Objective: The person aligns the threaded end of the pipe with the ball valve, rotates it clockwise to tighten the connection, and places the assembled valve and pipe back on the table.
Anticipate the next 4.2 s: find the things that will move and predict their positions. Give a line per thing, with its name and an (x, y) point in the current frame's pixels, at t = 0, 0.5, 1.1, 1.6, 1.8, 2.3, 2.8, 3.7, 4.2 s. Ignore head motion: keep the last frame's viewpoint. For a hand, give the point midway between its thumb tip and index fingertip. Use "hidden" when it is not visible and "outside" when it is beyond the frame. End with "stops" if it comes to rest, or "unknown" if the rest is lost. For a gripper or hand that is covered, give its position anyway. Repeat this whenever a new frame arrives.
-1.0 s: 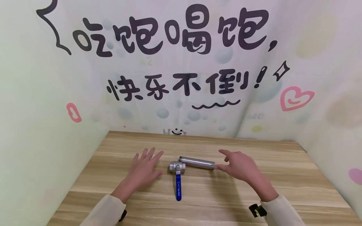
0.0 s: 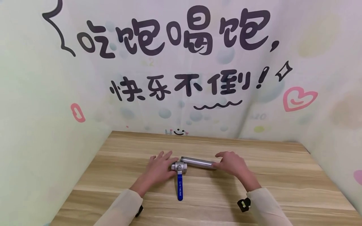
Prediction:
steel ball valve with blue handle: (179, 172) (179, 173) (179, 174) (179, 173) (179, 171) (176, 164) (175, 162) (173, 157) (172, 156)
threaded steel pipe: (199, 163) (199, 163) (198, 164) (198, 162) (197, 160) (198, 157) (198, 151) stops
left hand: (177, 165) (177, 166) (176, 168) (178, 169) (178, 167) (174, 159) (173, 155) (172, 149) (172, 149)
right hand: (213, 162) (209, 165) (208, 168) (207, 164) (206, 162) (207, 154) (211, 149) (214, 150) (213, 150)

